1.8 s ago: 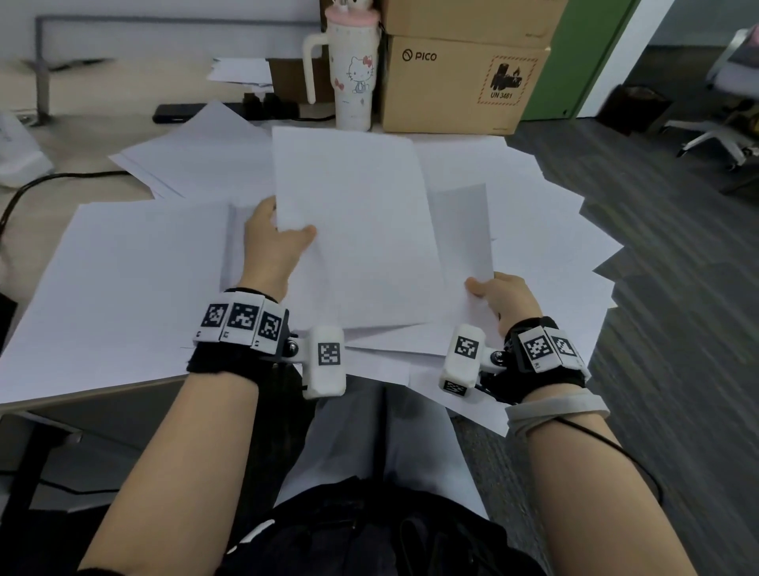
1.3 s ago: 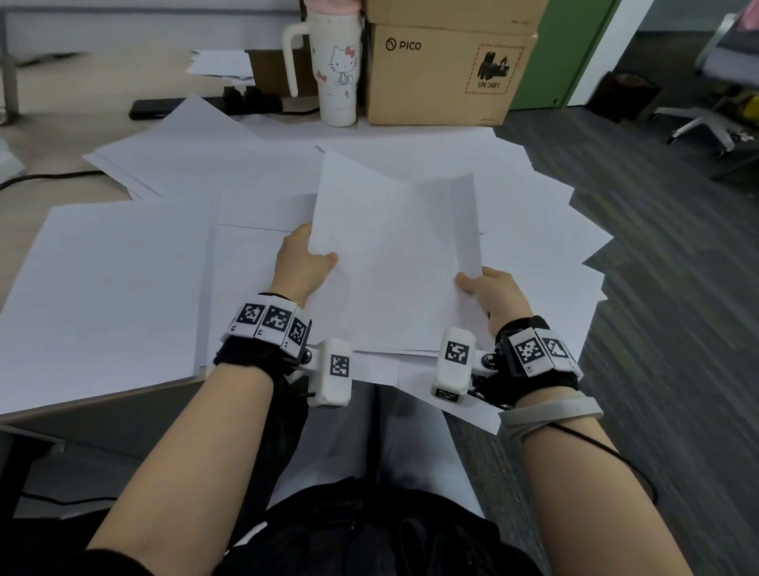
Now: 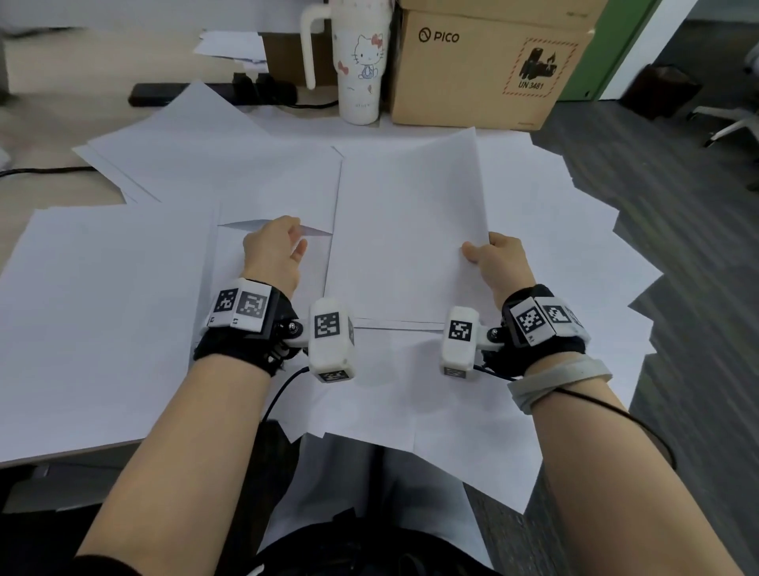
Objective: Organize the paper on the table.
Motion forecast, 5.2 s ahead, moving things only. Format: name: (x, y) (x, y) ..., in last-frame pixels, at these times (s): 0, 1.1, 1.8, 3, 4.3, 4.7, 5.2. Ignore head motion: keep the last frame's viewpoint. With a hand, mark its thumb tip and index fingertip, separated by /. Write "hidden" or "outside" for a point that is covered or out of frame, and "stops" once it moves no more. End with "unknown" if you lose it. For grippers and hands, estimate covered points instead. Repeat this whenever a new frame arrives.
stack of white paper: (407, 235) (407, 239) (438, 237) (390, 194) (411, 153) (285, 174) (148, 259)
white paper sheet: (267, 291) (268, 53) (364, 213) hidden hidden hidden hidden
left hand: (296, 224)/(295, 220) (272, 90)/(285, 109) (296, 190)/(303, 179) (310, 222)/(316, 205) (324, 257)/(324, 232) (157, 258)/(120, 225) outside
right hand: (467, 252)/(467, 258) (468, 254)/(469, 258) (462, 255)/(456, 251) (474, 246)/(464, 228) (454, 263)/(453, 242) (344, 250)/(336, 228) (194, 299)/(200, 276)

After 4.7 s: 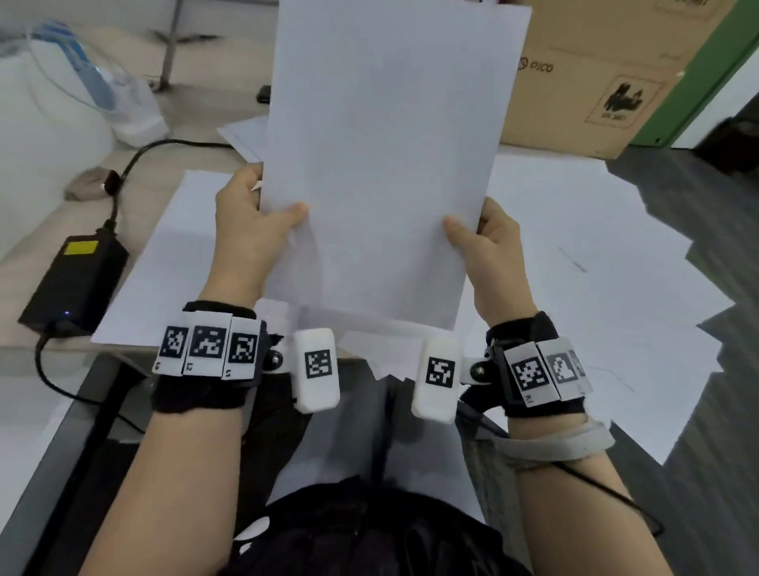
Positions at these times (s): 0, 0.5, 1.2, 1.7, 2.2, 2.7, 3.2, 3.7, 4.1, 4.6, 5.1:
stack of white paper: (385, 166) (255, 225) (251, 263) (211, 259) stops
stack of white paper: hidden hidden hidden hidden hidden (552, 229) (545, 212) (548, 218) (543, 225) (525, 260) (523, 263)
white paper sheets: hidden hidden hidden hidden hidden (423, 316) (423, 316) (450, 304) (447, 299) (443, 299) (444, 329)
left hand: (303, 207)/(292, 175) (166, 247)/(144, 217) (151, 268)/(145, 243) (297, 254)/(293, 233) (434, 272)/(423, 251) (454, 258)/(437, 239) (454, 244)/(440, 222) (486, 252)/(480, 247) (489, 230)/(482, 236) (512, 231)/(499, 240) (497, 215)/(495, 214)
right hand: (447, 223)/(444, 203) (310, 251)/(314, 235) (304, 265)/(308, 253) (395, 260)/(392, 252) (518, 276)/(535, 250) (529, 287)/(545, 280) (572, 274)/(596, 274) (565, 287)/(590, 292) (552, 285)/(552, 307) (517, 281)/(508, 275) (509, 353)/(528, 266)

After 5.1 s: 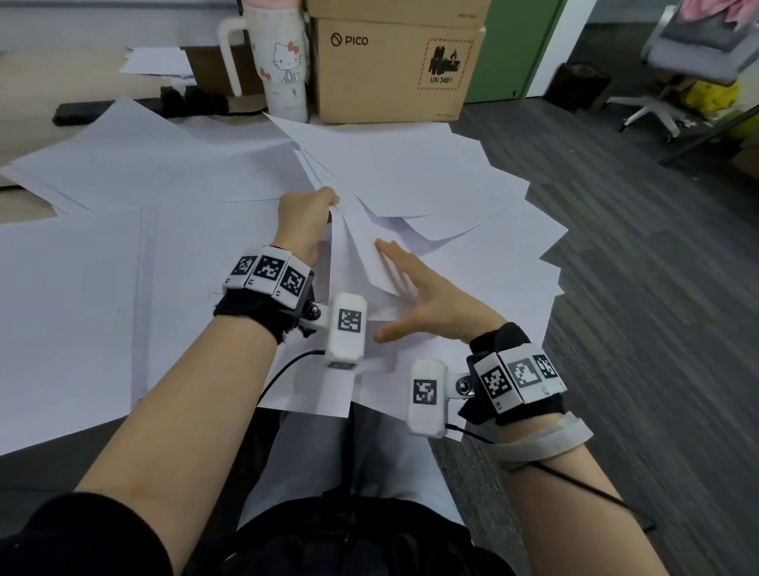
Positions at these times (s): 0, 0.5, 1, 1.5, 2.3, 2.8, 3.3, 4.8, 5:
stack of white paper: (374, 243) (366, 252) (387, 237) (406, 238) hidden hidden hidden (392, 241) (395, 241)
white paper sheets: (311, 333) (311, 333) (311, 317) (311, 313) (342, 179) (316, 249) (297, 271) (302, 240) (271, 192)
left hand: (336, 201)/(333, 201) (332, 203)/(344, 215) (336, 282)/(341, 244) (339, 235)/(341, 237) (212, 40)/(220, 41) (191, 156)/(198, 135) (189, 217)/(193, 188) (294, 244)/(298, 237) (243, 213)/(258, 211)
right hand: (374, 337)/(376, 245) (368, 347)/(378, 250) (415, 270)/(407, 280) (412, 273)/(411, 280) (371, 307)/(391, 320) (372, 314)/(383, 331) (383, 256)/(351, 304) (452, 287)/(458, 293) (451, 286)/(455, 290)

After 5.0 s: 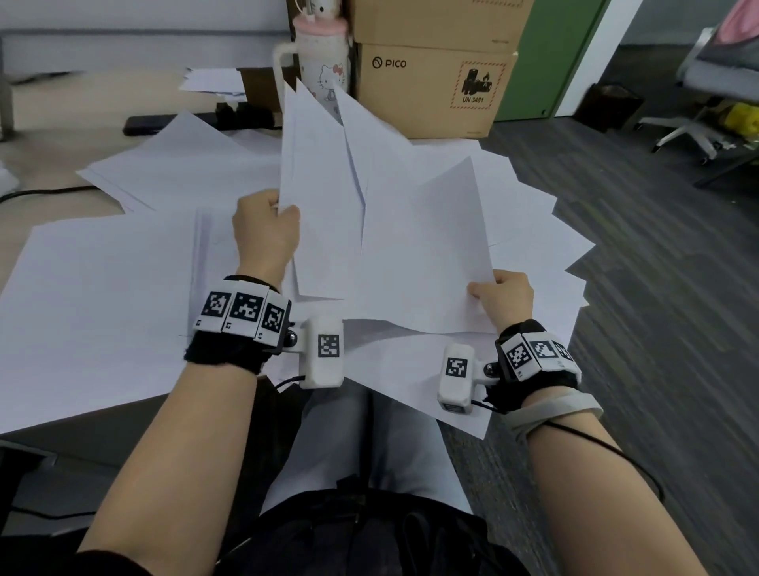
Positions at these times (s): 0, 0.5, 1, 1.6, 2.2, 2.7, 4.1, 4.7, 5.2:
stack of white paper: (425, 247) (403, 245) (406, 250) (333, 184) (358, 146) (355, 152) (438, 189) (425, 213) (413, 206)
white paper sheets: (320, 196) (251, 119) (277, 152) hidden hidden hidden hidden hidden hidden
white paper sheet: hidden hidden hidden hidden hidden hidden (346, 179) (356, 153) (346, 188)
left hand: (290, 215)/(303, 214) (175, 138)/(189, 135) (197, 176)/(203, 177) (244, 212)/(235, 203) (268, 174)/(258, 164) (269, 166)/(274, 155) (337, 219)/(329, 203) (356, 211)/(362, 214) (346, 232)/(353, 235)
right hand: (477, 292)/(481, 294) (451, 293)/(452, 295) (422, 278)/(418, 272) (417, 231)/(396, 238) (415, 219)/(417, 206) (409, 210)/(409, 194) (480, 220)/(482, 221) (471, 227)/(470, 225) (462, 213)/(458, 217)

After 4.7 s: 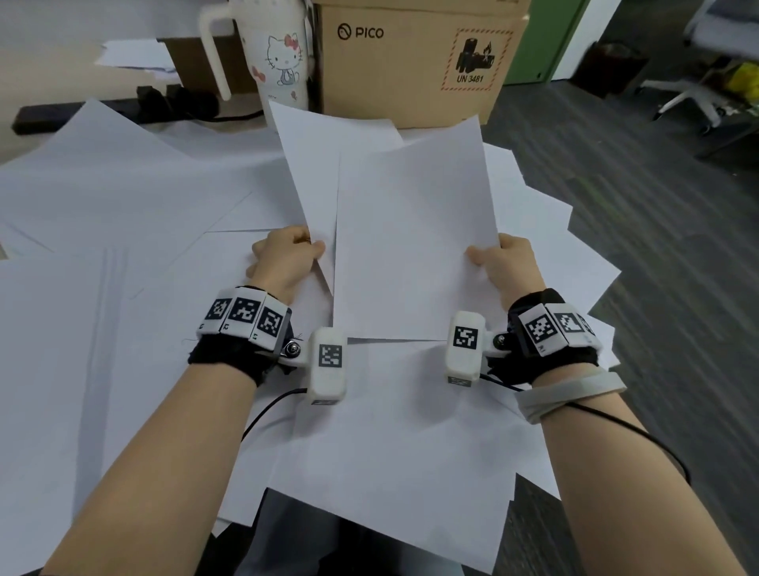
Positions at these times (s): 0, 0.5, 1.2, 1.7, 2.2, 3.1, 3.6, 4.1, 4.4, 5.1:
stack of white paper: (413, 238) (397, 228) (382, 209) (382, 123) (437, 172) (452, 254) (446, 246) (379, 300) (355, 319) (321, 205)
white paper sheet: (318, 166) (308, 212) hidden hidden hidden hidden hidden hidden hidden hidden
white paper sheet: hidden hidden hidden hidden hidden (358, 185) (340, 209) (276, 291) hidden hidden
left hand: (322, 243)/(331, 245) (311, 268)/(321, 269) (310, 247)/(322, 246) (291, 186)/(295, 172) (315, 210)/(325, 209) (374, 247)/(376, 259) (338, 257)/(343, 265) (276, 316)/(285, 317) (275, 328)/(286, 337) (214, 318)/(216, 304)
right hand: (471, 256)/(470, 254) (460, 240)/(455, 242) (438, 233)/(438, 220) (436, 214)/(441, 194) (494, 244)/(494, 236) (518, 297)/(530, 299) (513, 288)/(510, 288) (472, 325)/(471, 318) (454, 339)/(433, 323) (436, 291)/(456, 267)

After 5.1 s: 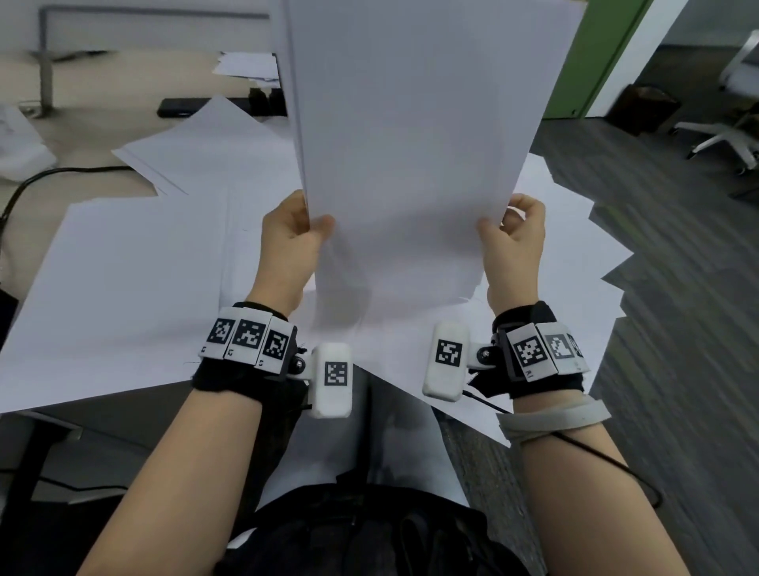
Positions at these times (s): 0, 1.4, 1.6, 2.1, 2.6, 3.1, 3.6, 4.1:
stack of white paper: (413, 148) (188, 175) (162, 171) (197, 164) (347, 226) (396, 272) (407, 212) (415, 182)
white paper sheet: hidden (330, 295) (325, 289) (382, 250) (448, 233) hidden hidden hidden
left hand: (328, 224)/(338, 207) (179, 238)/(180, 234) (155, 238)/(159, 236) (175, 223)/(172, 224) (287, 243)/(284, 232) (347, 272)/(348, 265) (329, 232)/(315, 212) (349, 222)/(342, 212)
right hand: (481, 225)/(499, 203) (352, 283)/(381, 268) (335, 290)/(340, 293) (410, 252)/(410, 265) (452, 259)/(441, 251) (450, 275)/(447, 273) (467, 251)/(469, 222) (451, 257)/(459, 243)

